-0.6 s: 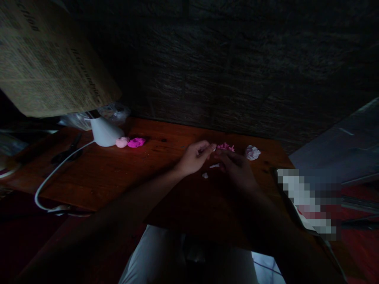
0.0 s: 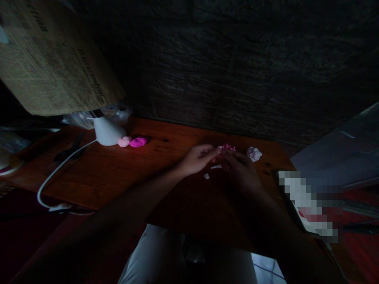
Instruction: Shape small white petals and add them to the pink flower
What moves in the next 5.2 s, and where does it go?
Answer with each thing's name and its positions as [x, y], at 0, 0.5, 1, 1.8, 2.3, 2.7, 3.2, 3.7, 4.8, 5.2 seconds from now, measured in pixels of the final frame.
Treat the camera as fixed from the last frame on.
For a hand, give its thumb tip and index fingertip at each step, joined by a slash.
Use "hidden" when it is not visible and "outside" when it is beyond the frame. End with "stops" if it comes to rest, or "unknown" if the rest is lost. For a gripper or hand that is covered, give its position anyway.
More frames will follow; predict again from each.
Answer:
left hand: [222, 148]/[217, 159] [221, 151]/[216, 159] [222, 151]/[216, 159] [225, 153]/[216, 164] [222, 150]/[216, 161] [221, 150]/[215, 160] [221, 149]/[215, 160] [220, 149]/[216, 157] [221, 150]/[223, 154] [224, 154]/[223, 154]
right hand: [222, 151]/[218, 156] [221, 152]/[218, 155] [223, 150]/[220, 154] [220, 153]/[219, 156] [223, 151]/[221, 153] [221, 153]/[222, 152] [223, 151]/[223, 152] [222, 153]/[224, 147] [218, 155]/[223, 146] [218, 156]/[224, 152]

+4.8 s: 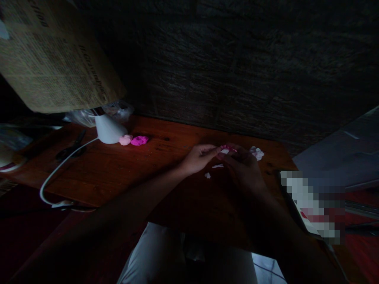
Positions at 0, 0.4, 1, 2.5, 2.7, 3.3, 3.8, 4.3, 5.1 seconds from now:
white clay flower bud with stem: [218, 166] [218, 166] [218, 166] [218, 166] [220, 165] [221, 152] [221, 147] stops
white clay petal: [225, 151] [226, 152] [224, 150] [229, 147] [227, 147] [236, 145] [232, 145] [227, 147] [227, 147]
left hand: [223, 149]/[225, 153] [226, 154]/[225, 154] [225, 153]/[222, 153] [224, 156]/[224, 158] [222, 169]/[222, 168] [222, 157]/[221, 149] [218, 149]/[219, 145] [219, 152]/[218, 148] [223, 153]/[219, 149]
right hand: [220, 155]/[225, 145] [220, 156]/[226, 152] [221, 154]/[226, 146] [228, 151]/[234, 148] [230, 151]/[230, 148] [233, 146]/[233, 144] [232, 148]/[232, 145] [226, 150]/[228, 148] [228, 149]/[228, 147]

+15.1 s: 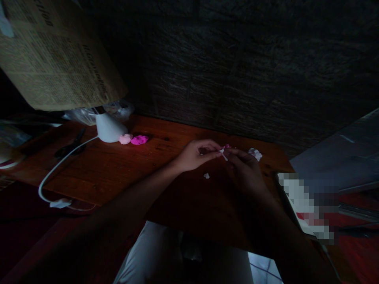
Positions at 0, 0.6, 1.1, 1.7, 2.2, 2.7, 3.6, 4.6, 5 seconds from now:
white clay flower bud with stem: [223, 153] [223, 153] [223, 150] [224, 152] [221, 147] stops
small white clay piece: [207, 175] [207, 175] [207, 175] [207, 175] [206, 176] [211, 165] [223, 151] [230, 153] [229, 154]
right hand: [224, 152]/[223, 152] [225, 153]/[223, 152] [226, 154]/[226, 151] [225, 155]/[227, 152] [208, 172]/[206, 167] [212, 168]/[210, 166] [225, 154]/[223, 148] [227, 153]/[228, 148] [226, 154]/[226, 152]

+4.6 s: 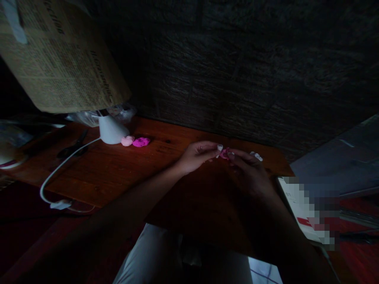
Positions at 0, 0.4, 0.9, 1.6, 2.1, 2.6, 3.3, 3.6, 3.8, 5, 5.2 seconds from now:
white clay flower bud with stem: [220, 149] [219, 149] [218, 173] stops
small white clay piece: [232, 157] [230, 157] [237, 152] [223, 154] [224, 158] [226, 154] [223, 157] stops
left hand: [221, 154]/[221, 148] [221, 154]/[221, 148] [219, 176]/[221, 176] [223, 162]/[225, 154] [223, 163]/[228, 156] [224, 158]/[225, 157] [223, 154]/[222, 159] [224, 156]/[222, 159] [224, 154]/[220, 158] [227, 159]/[221, 164] [226, 158]/[220, 164]
right hand: [228, 156]/[229, 152] [227, 157]/[227, 156] [233, 151]/[234, 150] [223, 159]/[223, 155] [223, 158]/[219, 158] [224, 157]/[225, 153] [220, 160]/[223, 156] [221, 159]/[224, 157] [222, 158]/[222, 154] [225, 157]/[222, 157] [225, 156]/[222, 156]

